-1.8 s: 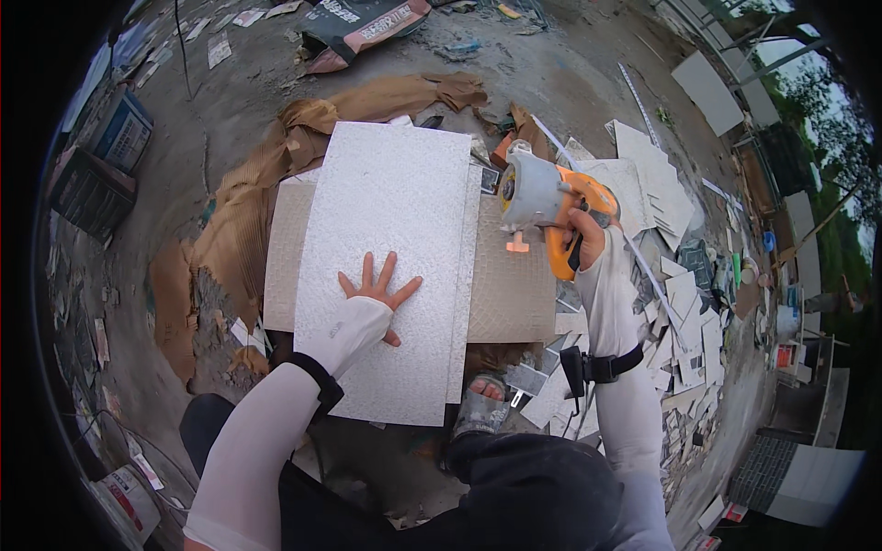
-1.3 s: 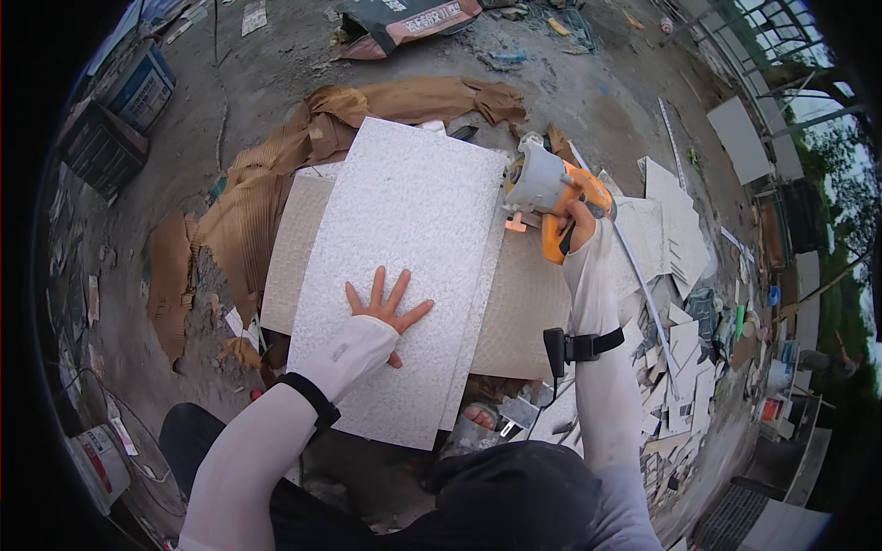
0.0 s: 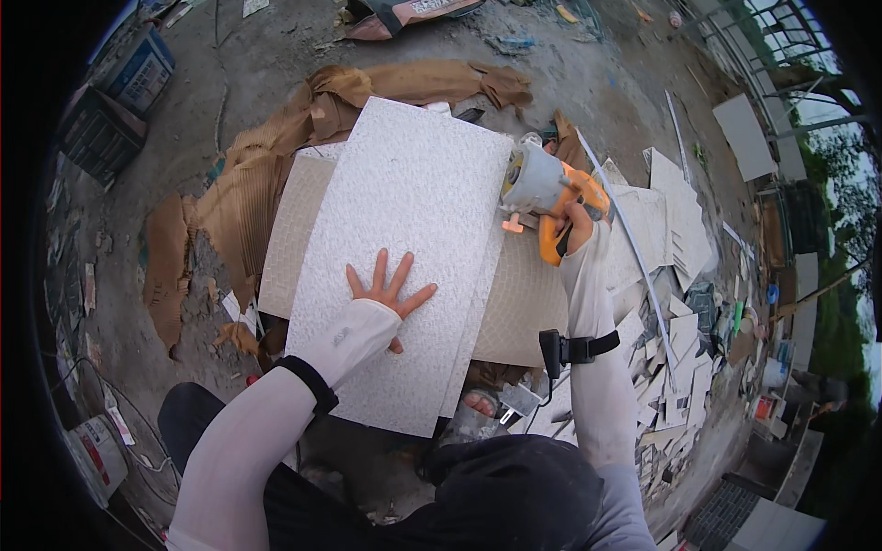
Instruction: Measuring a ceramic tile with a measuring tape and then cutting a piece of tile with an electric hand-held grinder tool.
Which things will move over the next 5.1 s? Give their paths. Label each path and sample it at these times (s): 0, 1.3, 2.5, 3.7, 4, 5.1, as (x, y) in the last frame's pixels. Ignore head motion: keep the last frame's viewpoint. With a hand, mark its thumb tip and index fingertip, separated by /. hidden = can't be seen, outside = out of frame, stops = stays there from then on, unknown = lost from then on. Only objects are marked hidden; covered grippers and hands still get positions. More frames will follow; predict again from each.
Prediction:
orange and grey electric grinder: (547, 190) (493, 414) (539, 440) (602, 428) (614, 403) (639, 319)
large white speckled tile: hidden hidden (345, 236) (337, 253) stops
long white tile strip: (478, 292) (478, 292) (478, 292) (542, 338) (536, 337) (534, 357)
right hand: (570, 207)/(572, 211) (500, 444)/(505, 437) (547, 473)/(555, 460) (606, 460)/(610, 450) (621, 435)/(624, 423) (654, 335)/(652, 336)

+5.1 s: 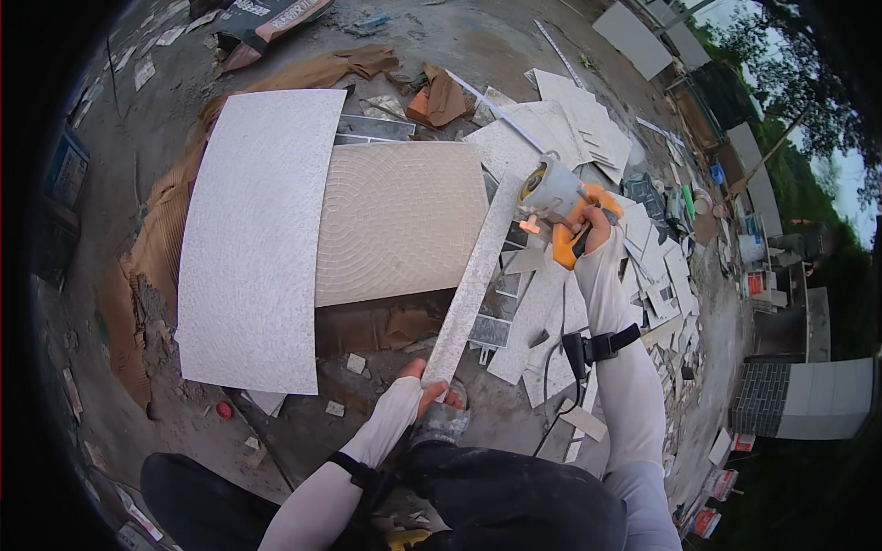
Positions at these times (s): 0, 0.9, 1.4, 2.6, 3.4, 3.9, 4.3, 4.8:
orange and grey electric grinder: (565, 200) (551, 172) (519, 163) (520, 169) (517, 166) (513, 175) (517, 178) (513, 182)
long white tile strip: (475, 278) (463, 286) (453, 288) stops
left hand: (444, 386)/(439, 377) (449, 397)/(442, 390) stops
right hand: (588, 209)/(588, 211) (578, 175)/(578, 182) (548, 165)/(547, 172) (549, 168)/(546, 175) (545, 169)/(543, 171) (544, 174)/(541, 179) (550, 179)/(546, 184) (546, 184)/(543, 191)

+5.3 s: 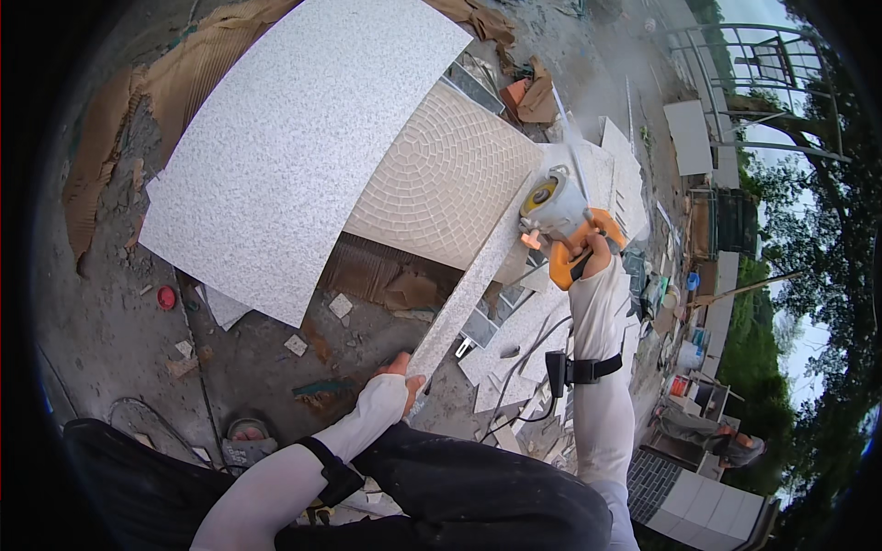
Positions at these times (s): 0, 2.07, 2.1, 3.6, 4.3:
orange and grey electric grinder: (564, 218) (548, 246) (548, 247) (541, 256) (537, 259)
left hand: (420, 379)/(405, 363) (421, 379)/(405, 359) (421, 378)/(405, 358) (426, 370)/(408, 348) (427, 364)/(410, 343)
right hand: (592, 236)/(588, 238) (581, 263)/(578, 259) (580, 264)/(578, 260) (574, 280)/(572, 276) (569, 285)/(568, 284)

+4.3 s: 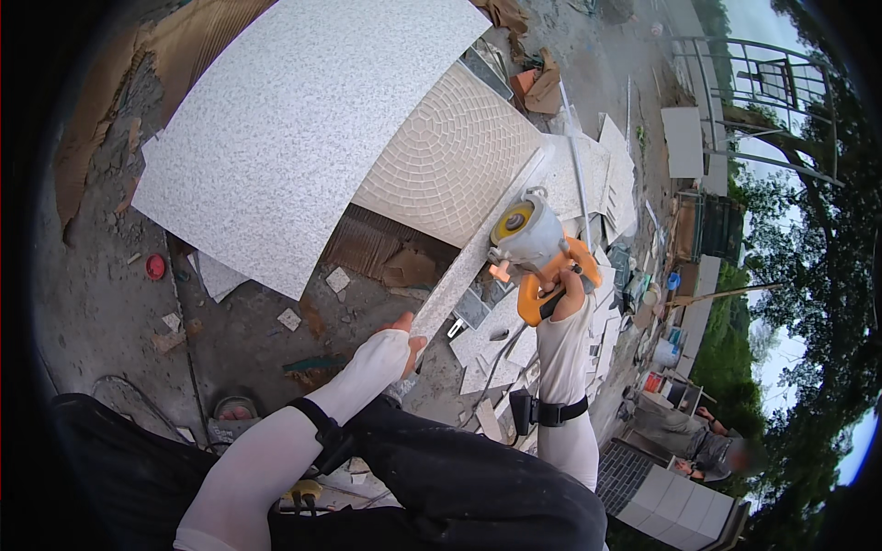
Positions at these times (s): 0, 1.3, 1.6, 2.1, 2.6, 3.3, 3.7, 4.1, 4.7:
orange and grey electric grinder: (536, 245) (530, 255) (542, 239) (544, 236) (541, 238) (536, 250) (533, 250) (530, 258) (527, 260)
long white tile strip: (480, 245) (481, 240) (490, 229) stops
left hand: (420, 343)/(402, 321) (425, 335)/(411, 324) (443, 314)/(425, 297) (432, 314)/(431, 308) (430, 307)/(429, 291) stops
right hand: (565, 272)/(564, 271) (558, 281)/(551, 287) (569, 268)/(562, 274) (570, 264)/(566, 267) (569, 267)/(563, 273) (561, 278)/(558, 279) (561, 275)/(558, 280) (556, 287)/(551, 291) (554, 290)/(545, 297)

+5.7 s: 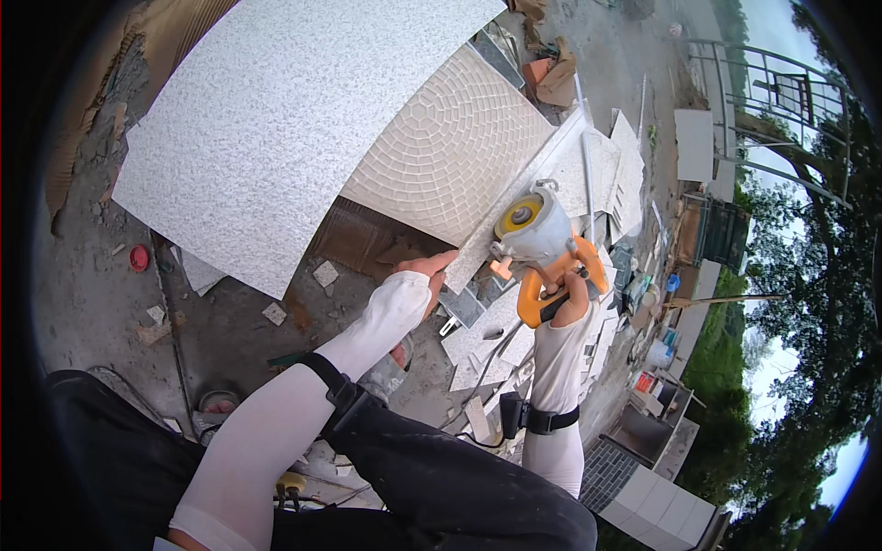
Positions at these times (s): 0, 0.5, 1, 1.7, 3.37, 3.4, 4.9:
orange and grey electric grinder: (542, 241) (537, 245) (532, 253) (526, 266) (529, 263) (529, 263) (515, 282)
long white tile strip: (510, 197) (510, 194) (510, 193) (512, 196) (525, 185) stops
left hand: (438, 279)/(449, 254) (435, 277)/(446, 255) (431, 279)/(444, 255) (433, 274)/(446, 254) (452, 260)/(463, 244) (452, 260)/(464, 244) (451, 255)/(460, 236)
right hand: (574, 278)/(569, 271) (564, 285)/(562, 271) (563, 288)/(564, 267) (555, 302)/(560, 278) (560, 295)/(561, 282) (560, 295)/(561, 282) (547, 318)/(545, 310)

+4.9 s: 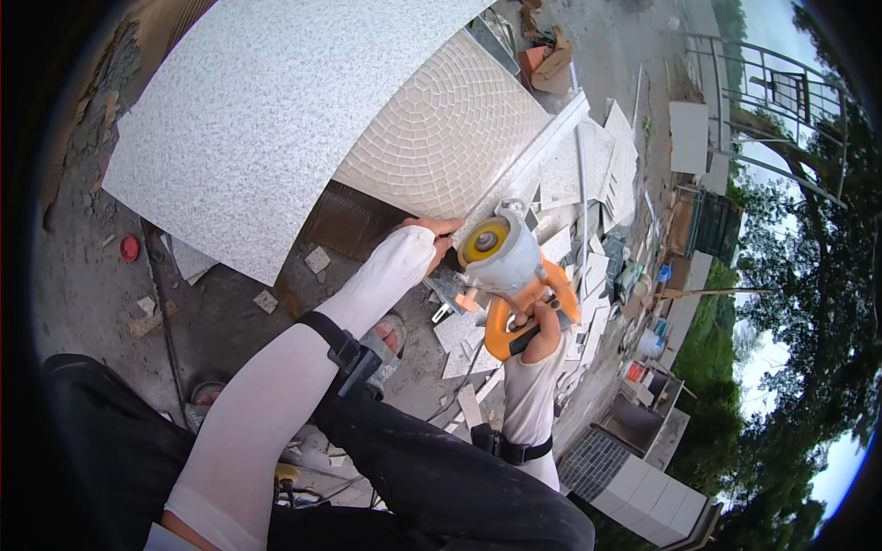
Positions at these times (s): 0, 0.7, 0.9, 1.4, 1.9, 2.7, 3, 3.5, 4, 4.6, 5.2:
orange and grey electric grinder: (509, 269) (506, 269) (505, 271) (502, 274) (555, 339) (499, 419) (494, 417) (492, 400) (505, 399) (518, 387) (519, 371)
long white tile strip: (520, 171) (520, 171) (520, 170) (520, 169) (517, 167) (518, 167) (518, 167) (516, 157) (612, 180) (457, 329) (380, 353)
thin white tile offcut: hidden hidden hidden hidden (527, 179) (561, 234) (541, 260) (565, 262) stops
left hand: (444, 241)/(454, 222) (442, 239)/(460, 220) (443, 239)/(461, 219) (445, 240)/(456, 221) (447, 241)/(452, 219) (507, 296)/(511, 273) (494, 305)/(502, 280) (489, 194)/(497, 202) (637, 203)/(659, 218) (538, 317)/(568, 250) (424, 326)/(467, 289)
right hand: (541, 305)/(539, 296) (538, 304)/(537, 297) (537, 308)/(536, 302) (530, 310)/(531, 302) (579, 385)/(577, 368) (510, 451)/(511, 442) (507, 449)/(508, 440) (507, 436)/(507, 424) (509, 432)/(515, 421) (519, 420)/(524, 407) (518, 404)/(518, 395)

